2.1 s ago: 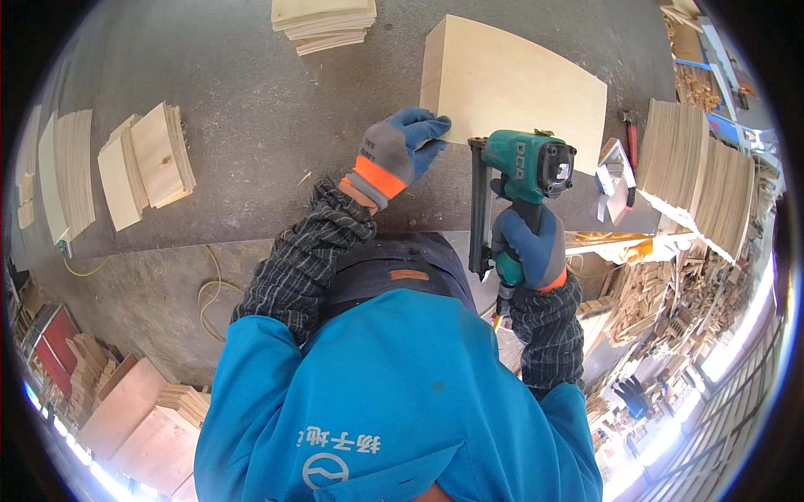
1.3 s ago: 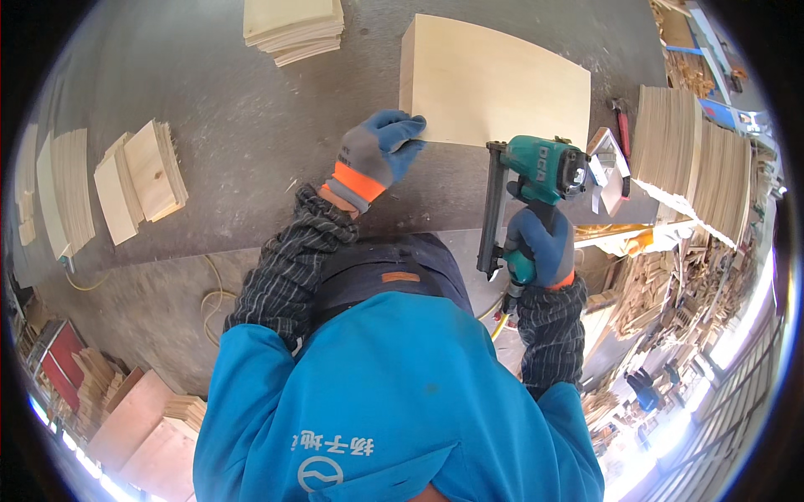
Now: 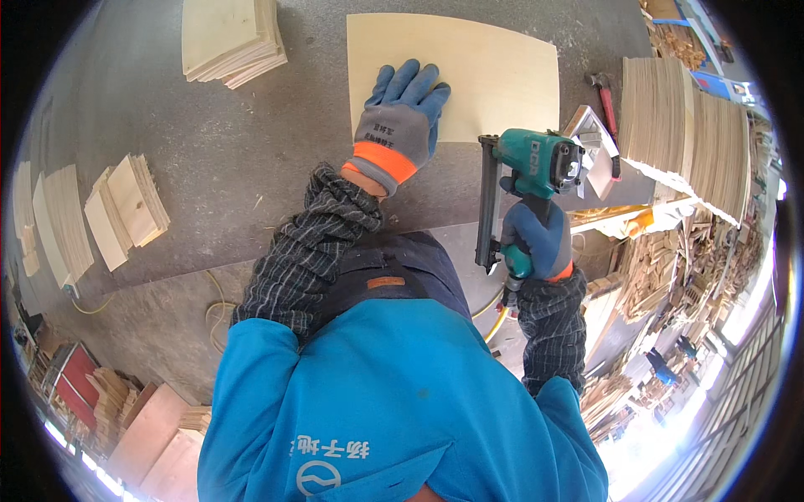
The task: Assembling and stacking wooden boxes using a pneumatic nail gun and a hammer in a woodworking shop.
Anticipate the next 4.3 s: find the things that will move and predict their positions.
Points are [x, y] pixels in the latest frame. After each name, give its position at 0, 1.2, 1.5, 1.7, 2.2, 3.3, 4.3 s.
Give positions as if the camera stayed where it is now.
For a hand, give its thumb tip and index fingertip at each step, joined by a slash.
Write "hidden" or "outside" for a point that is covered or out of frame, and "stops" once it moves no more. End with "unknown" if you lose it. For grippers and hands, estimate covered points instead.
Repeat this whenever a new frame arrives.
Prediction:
teal pneumatic nail gun: [525, 182] [568, 190] [580, 191] [575, 188] [587, 195] [537, 176] [537, 176]
left hand: [432, 110]/[446, 89] [430, 110]/[446, 90] [427, 110]/[444, 90] [429, 109]/[446, 90] [428, 111]/[443, 92] [338, 89]/[333, 79] [434, 182]/[453, 141]
right hand: [520, 211]/[508, 188] [564, 212]/[550, 191] [576, 208]/[562, 190] [573, 207]/[556, 196] [584, 212]/[568, 193] [520, 123]/[529, 120] [506, 176]/[525, 156]

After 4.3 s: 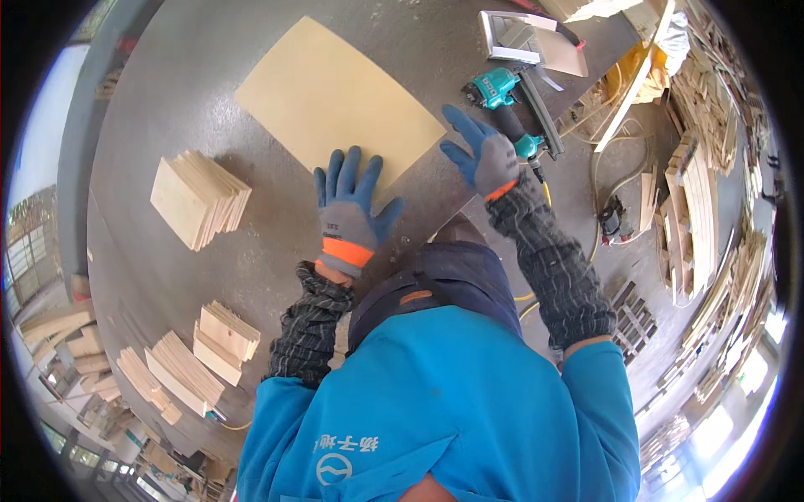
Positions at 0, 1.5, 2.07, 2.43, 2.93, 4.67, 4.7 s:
plywood box: [339, 104] [333, 109] [338, 115] [343, 118] hidden [339, 123] [339, 123]
teal pneumatic nail gun: [510, 110] [512, 100] [542, 132] [501, 163] [498, 161] [468, 173] [468, 173]
left hand: [395, 198]/[378, 159] [399, 169]/[394, 144] stops
right hand: [451, 144]/[455, 113] [501, 120]/[519, 89] [530, 159]/[530, 156] [485, 203]/[474, 185] [479, 199]/[469, 179] [439, 216]/[437, 199] [440, 216]/[437, 200]

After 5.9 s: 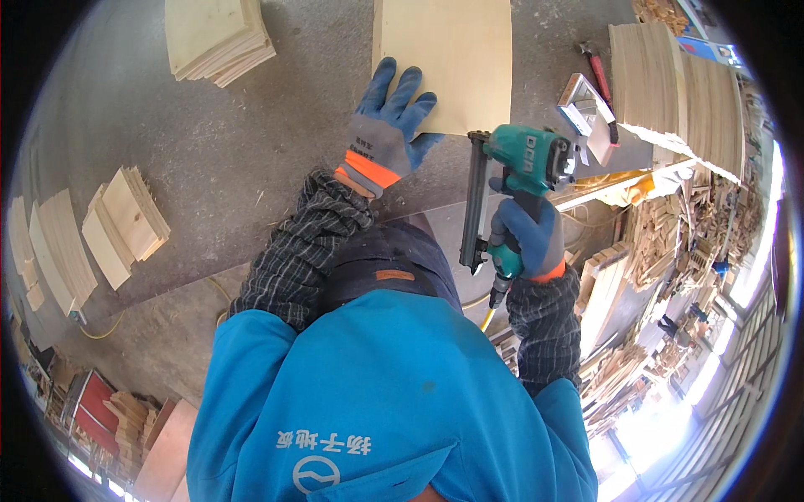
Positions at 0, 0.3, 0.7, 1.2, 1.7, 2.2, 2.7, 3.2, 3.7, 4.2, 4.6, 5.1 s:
plywood box: [446, 54] [447, 53] [450, 54] [446, 51] [450, 52] [448, 52] [449, 47] [451, 47] [456, 60] [452, 26] [457, 37] [455, 66]
teal pneumatic nail gun: [519, 179] [517, 180] [492, 173] [491, 173] [497, 174] [492, 174] [480, 173] [468, 171] [537, 211] [527, 225] [529, 233] [546, 225]
left hand: [436, 130]/[434, 97] [413, 134]/[433, 97] [403, 130]/[434, 96] [400, 125]/[432, 95] [403, 129]/[436, 96] [402, 129]/[433, 95] [406, 128]/[432, 89] [409, 129]/[434, 85] [378, 129]/[418, 106] [469, 95]/[469, 42] [433, 114]/[458, 75] [374, 136]/[374, 96]
right hand: [508, 206]/[498, 186] [504, 215]/[495, 186] [478, 203]/[469, 182] [478, 203]/[469, 184] [485, 202]/[476, 180] [480, 200]/[471, 182] [468, 203]/[460, 180] [456, 195]/[448, 176] [523, 226]/[518, 226] [515, 238]/[513, 235] [519, 245]/[517, 240] [537, 238]/[534, 239]

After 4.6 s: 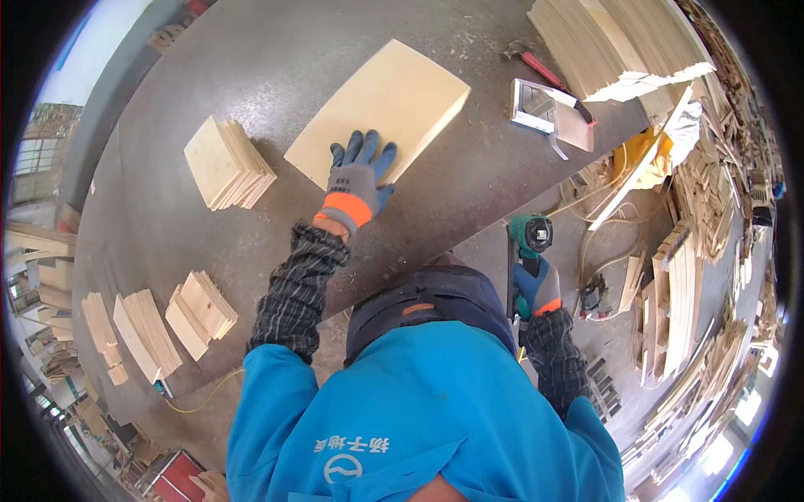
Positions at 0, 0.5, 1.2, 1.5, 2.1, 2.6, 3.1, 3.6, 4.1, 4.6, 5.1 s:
plywood box: [377, 118] [387, 141] [385, 125] [382, 124] [378, 124] [377, 125] [378, 124] [376, 124] [381, 123] stops
teal pneumatic nail gun: [528, 251] [531, 237] [453, 203] [403, 199] [401, 199] [399, 198] [423, 188] [438, 181] [451, 173] [476, 164] [471, 156]
left hand: [390, 184]/[393, 146] [354, 218]/[340, 189] [367, 199]/[354, 178] [370, 198]/[355, 178] [372, 200]/[358, 174] [371, 200]/[358, 175] [371, 200]/[357, 177] [368, 198]/[355, 178] [370, 201]/[356, 178] [367, 202]/[354, 179] [356, 194]/[346, 171]
right hand: [519, 266]/[521, 262] [525, 252]/[527, 255] [453, 230]/[451, 222] [404, 224]/[401, 209] [402, 225]/[402, 213] [398, 223]/[399, 210] [422, 212]/[426, 209] [435, 204]/[436, 193] [447, 191]/[447, 184] [475, 182]/[474, 182] [467, 177]/[468, 172]

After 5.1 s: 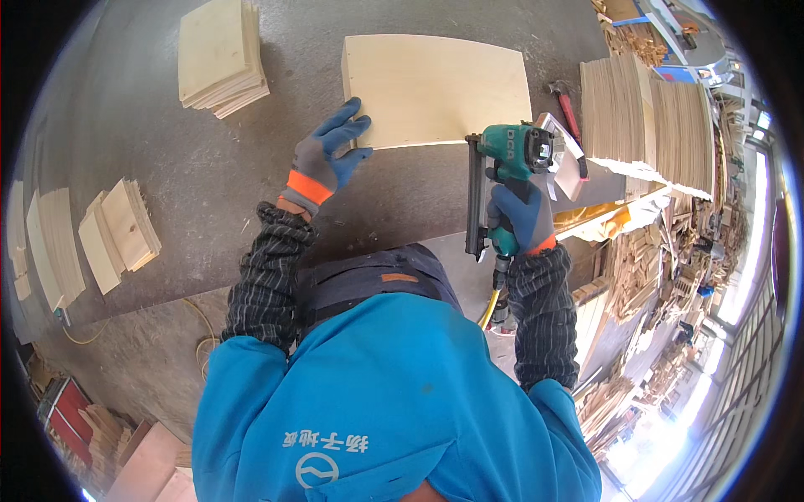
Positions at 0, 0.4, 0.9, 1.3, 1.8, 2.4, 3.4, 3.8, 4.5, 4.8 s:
teal pneumatic nail gun: [507, 171] [507, 170] [510, 178] [493, 173] [491, 173] [520, 184] [532, 188] [546, 191] [536, 190] [536, 189]
left hand: [367, 151]/[370, 122] [365, 151]/[369, 121] [347, 144]/[354, 114] [408, 141]/[415, 109] [422, 137]/[426, 121] stops
right hand: [499, 189]/[494, 182] [499, 187]/[490, 178] [504, 193]/[495, 183] [485, 192]/[477, 181] [483, 191]/[475, 183] [514, 198]/[506, 187] [528, 202]/[518, 192] [543, 203]/[534, 198] [531, 201]/[523, 195] [531, 198]/[521, 192]

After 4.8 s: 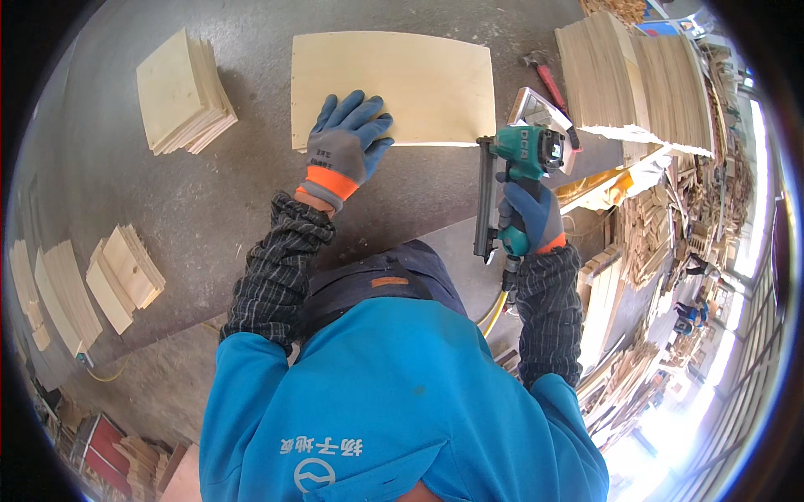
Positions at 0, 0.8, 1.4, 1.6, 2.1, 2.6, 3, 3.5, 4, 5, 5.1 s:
plywood box: [392, 87] [394, 88] [394, 88] [394, 88] [396, 85] [370, 81] [374, 109] [412, 132] [417, 87] [422, 83] [423, 83]
teal pneumatic nail gun: [518, 173] [538, 176] [531, 174] [531, 175] [534, 210] [506, 219] [499, 217] [496, 253] [517, 244] [486, 182] [486, 181]
left hand: [388, 139]/[388, 122] [388, 138]/[385, 121] [387, 139]/[384, 121] [386, 139]/[385, 121] [362, 137]/[375, 122] [294, 60]/[273, 59] [367, 16]/[358, 3] [386, 242]/[398, 200] [406, 182]/[415, 155] [406, 166]/[414, 137] [408, 166]/[415, 137]
right hand: [513, 184]/[503, 178] [533, 189]/[524, 187] [526, 186]/[515, 178] [527, 188]/[516, 180] [526, 220]/[522, 221] [494, 234]/[491, 231] [482, 242]/[483, 238] [482, 269]/[484, 264] [505, 258]/[504, 258] [477, 198]/[500, 173] [476, 196]/[500, 170]

